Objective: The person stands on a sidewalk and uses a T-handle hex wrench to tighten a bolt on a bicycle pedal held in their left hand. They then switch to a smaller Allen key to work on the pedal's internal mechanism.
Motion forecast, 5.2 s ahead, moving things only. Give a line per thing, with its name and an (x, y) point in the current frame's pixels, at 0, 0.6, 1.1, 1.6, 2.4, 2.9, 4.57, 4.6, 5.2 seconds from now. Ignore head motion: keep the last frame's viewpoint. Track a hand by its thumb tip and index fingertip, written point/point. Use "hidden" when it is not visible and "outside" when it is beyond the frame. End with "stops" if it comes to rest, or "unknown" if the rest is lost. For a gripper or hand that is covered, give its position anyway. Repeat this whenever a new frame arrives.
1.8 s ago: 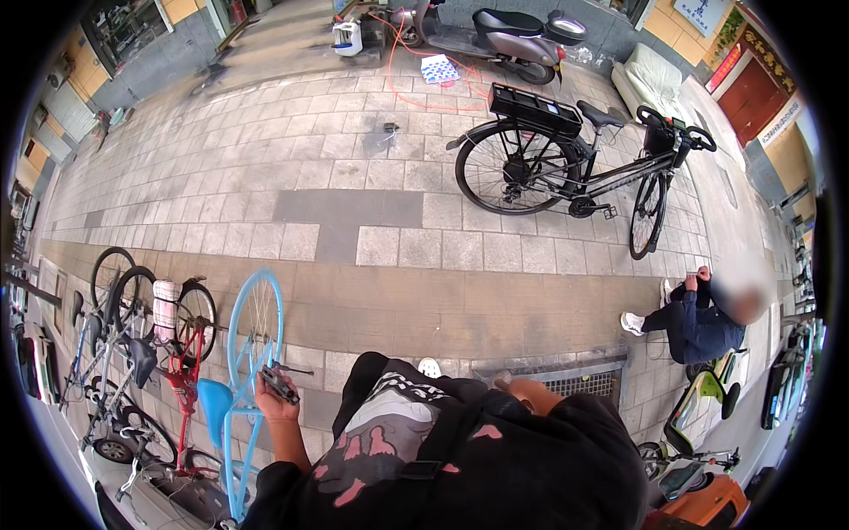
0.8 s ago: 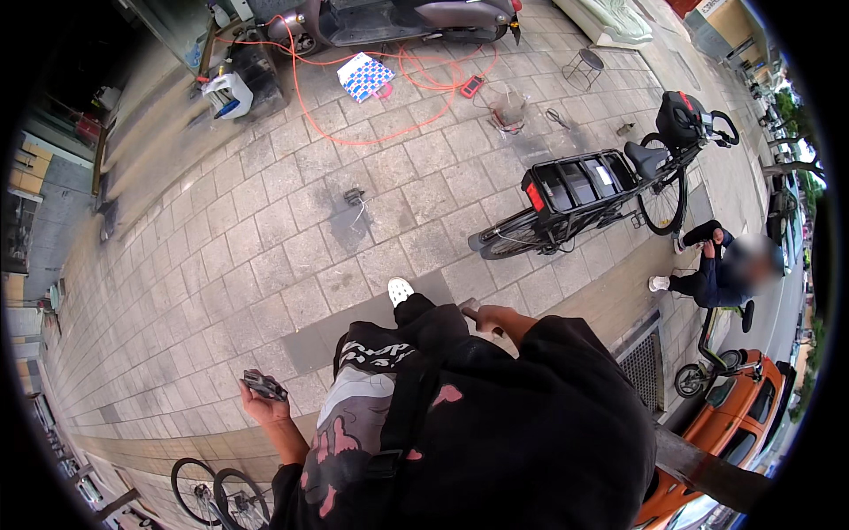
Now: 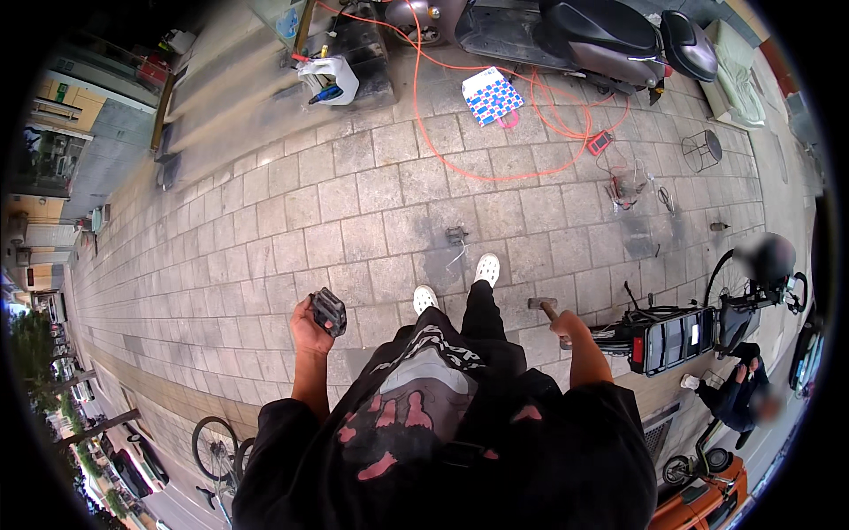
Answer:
black bicycle pedal: (329, 311) (354, 301) (362, 289) (369, 270) (292, 193) (247, 174) (241, 93) (241, 95) (245, 105)
wooden-handled hammer: (549, 313) (548, 261) (553, 244) (563, 191) (563, 191) (563, 191) hidden hidden hidden
left hand: (306, 297)/(321, 293) (326, 287)/(340, 282) (333, 272)/(351, 271) (338, 258)/(351, 252) (267, 190)/(283, 180) (227, 176)/(234, 162) (227, 98)/(236, 88) (228, 100)/(236, 90) (236, 111)/(240, 99)
right hand: (561, 326)/(549, 309) (562, 262)/(551, 244) (570, 244)/(571, 242) (560, 286)/(561, 292) (538, 226)/(542, 236) (485, 198)/(490, 206) (415, 99)/(421, 106) (414, 98)/(420, 105) (416, 92)/(423, 98)

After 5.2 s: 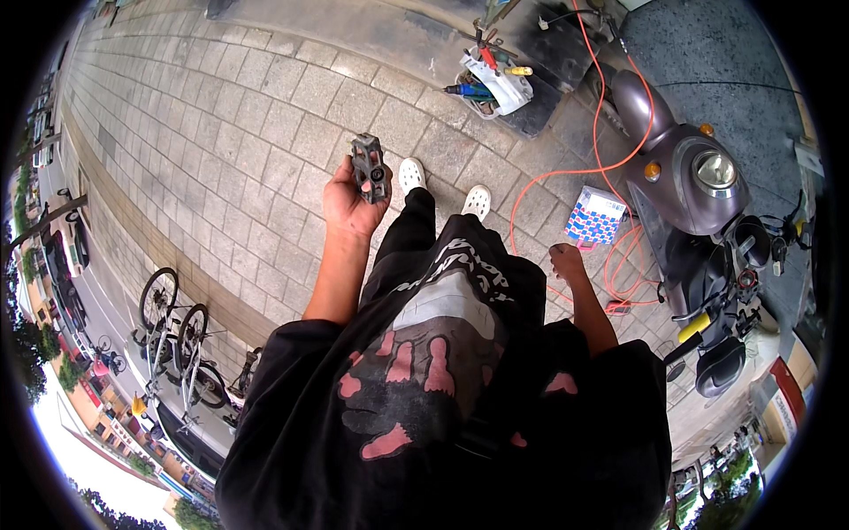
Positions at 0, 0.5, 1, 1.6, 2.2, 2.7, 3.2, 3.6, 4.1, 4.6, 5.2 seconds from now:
black bicycle pedal: (369, 167) (367, 172) (369, 175) (326, 181) (307, 150) (338, 184) (349, 182) (341, 156) (315, 172) (306, 176) (386, 184)
left hand: (349, 156)/(365, 149) (352, 159)/(364, 152) (347, 154)/(363, 151) (298, 160)/(316, 154) (284, 135)/(300, 124) (311, 173)/(325, 158) (320, 170)/(335, 155) (317, 157)/(330, 141) (305, 166)/(311, 159) (299, 170)/(301, 164) (372, 179)/(380, 168)
right hand: (551, 249)/(549, 252) (549, 252)/(547, 256) (545, 253)/(544, 255) (531, 215)/(530, 220) (512, 119)/(513, 122) (495, 99)/(500, 96) (509, 104)/(515, 102) (531, 109)/(534, 99) (544, 116)/(549, 115) (527, 85)/(537, 87) (513, 66)/(516, 66)

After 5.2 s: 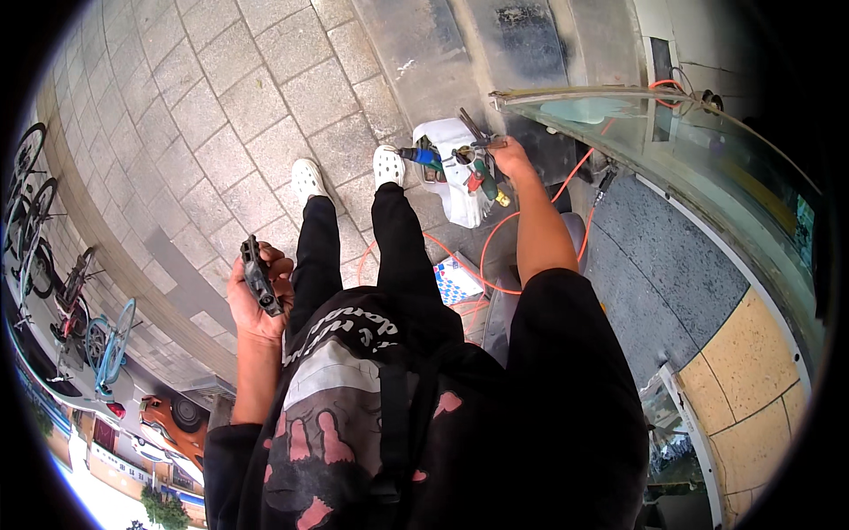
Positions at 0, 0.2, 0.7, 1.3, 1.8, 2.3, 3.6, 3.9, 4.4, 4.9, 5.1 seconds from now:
black bicycle pedal: (260, 276) (275, 284) (271, 305) (257, 316) (277, 305) (302, 299) (328, 294) (330, 297) (318, 300) (324, 298) (330, 297)
dark metal T-handle wrench: (486, 143) (485, 143) (534, 165) (577, 190) (545, 164) (549, 162) (531, 180) (515, 153) (487, 143) hidden hidden
left hand: (245, 255)/(259, 250) (260, 263)/(274, 260) (252, 278)/(266, 284) (236, 292)/(249, 293) (258, 278)/(273, 282) (281, 270)/(300, 275) (311, 262)/(330, 273) (311, 263)/(330, 275) (293, 265)/(315, 274) (298, 264)/(320, 273) (306, 266)/(326, 272)
right hand: (488, 146)/(491, 144) (488, 145)/(489, 141) (564, 183)/(571, 179) (619, 221)/(613, 223) (585, 177)/(582, 180) (584, 170)/(581, 175) (548, 186)/(550, 194) (523, 153)/(531, 159) (496, 151)/(495, 142) (489, 148)/(486, 144) (487, 148)/(490, 142)

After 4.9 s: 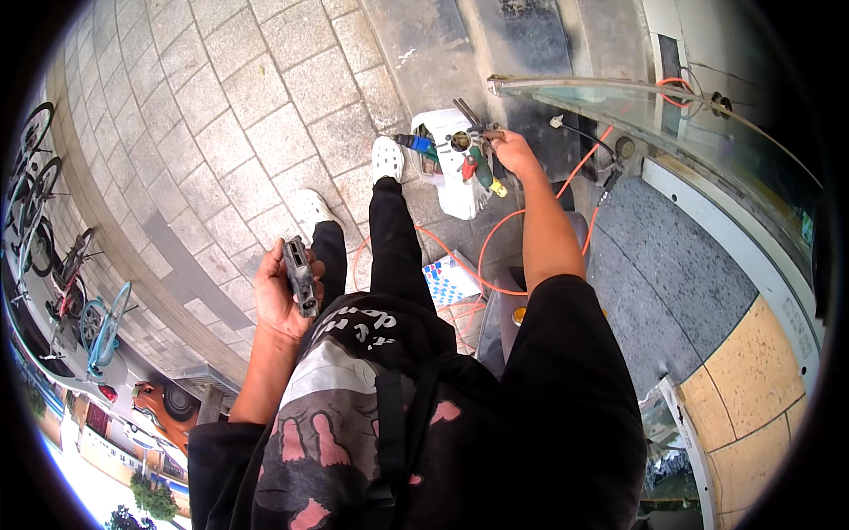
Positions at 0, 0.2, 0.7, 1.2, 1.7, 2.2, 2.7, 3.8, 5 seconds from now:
black bicycle pedal: (300, 277) (305, 276) (307, 278) (305, 287) (200, 300) (147, 390) (163, 425) (149, 421) (171, 403)
long T-handle socket wrench: hidden (477, 131) (475, 122) (515, 146) (426, 295) (165, 450) (166, 462) (159, 478) (181, 497)
left hand: (277, 240)/(297, 250) (284, 242)/(303, 249) (283, 243)/(303, 253) (277, 250)/(295, 262) (181, 285)/(183, 295) (138, 392)/(138, 392) (161, 432)/(157, 432) (145, 431)/(146, 429) (164, 403)/(162, 407)
right hand: (489, 139)/(486, 135) (486, 138)/(489, 133) (485, 139)/(489, 127) (534, 170)/(546, 166) (565, 382)/(584, 332) (185, 498)/(171, 478) (176, 506)/(161, 491) (174, 510)/(159, 500) outside/(184, 511)

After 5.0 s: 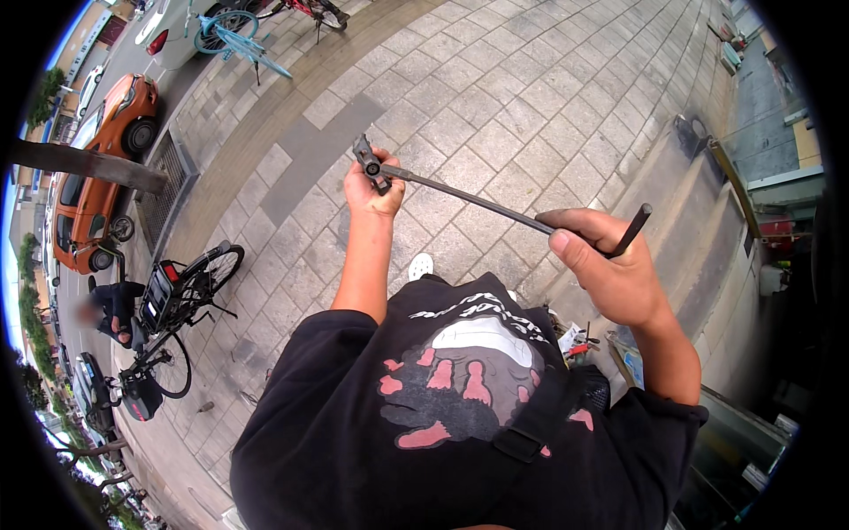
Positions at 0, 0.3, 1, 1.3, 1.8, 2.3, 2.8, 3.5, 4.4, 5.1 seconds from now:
black bicycle pedal: (371, 164) (374, 162) (380, 158) (382, 155) (388, 157) (441, 164) (444, 212) (474, 225) (511, 200) (620, 140)
long T-handle socket wrench: (484, 203) (477, 203) (474, 194) (479, 194) (490, 204) (574, 246) (612, 382) (594, 364) (583, 342) hidden
left hand: (363, 151)/(367, 150) (362, 149)/(369, 149) (363, 145)/(376, 147) (357, 140)/(370, 143) (356, 141)/(371, 145) (425, 140)/(438, 145) (443, 191)/(452, 197) (475, 200)/(485, 212) (508, 172)/(520, 184) (621, 125)/(629, 133)
right hand: (558, 241)/(548, 226) (548, 239)/(540, 223) (545, 227)/(537, 217) (547, 230)/(539, 219) (544, 242)/(538, 229) (607, 281)/(602, 271) (607, 383)/(604, 388) (590, 377)/(584, 381) (579, 360)/(577, 359) (633, 309)/(628, 312)

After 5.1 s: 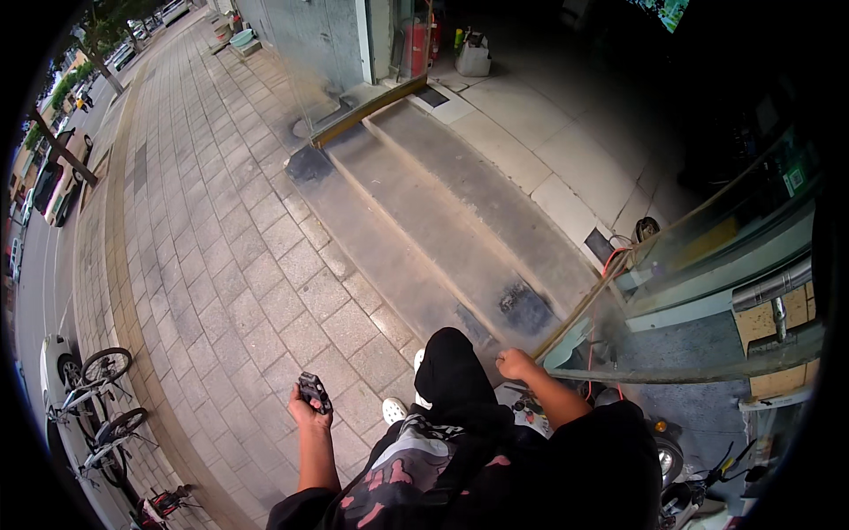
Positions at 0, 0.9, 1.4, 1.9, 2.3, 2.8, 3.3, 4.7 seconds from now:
black bicycle pedal: (314, 392) (305, 276) (358, 108) (437, 114) (460, 141) (480, 222) (515, 264) (422, 246)
white tool container with green bottle and pliers: (472, 56) (472, 56) (472, 56) (473, 59) (473, 60) (420, 82) (282, 178) (437, 393)
left hand: (296, 382)/(305, 381) (281, 259)/(290, 258) (334, 101)/(346, 102) (409, 108)/(423, 109) (432, 144)/(444, 139) (456, 241)/(462, 231) (526, 297)/(523, 286) (448, 239)/(438, 244)
right hand: (500, 360)/(502, 359) (509, 142)/(510, 149) (484, 39)/(485, 40) (479, 48)/(473, 48) (480, 49)/(476, 51) (429, 60)/(422, 64) (294, 149)/(283, 154) (438, 388)/(432, 396)

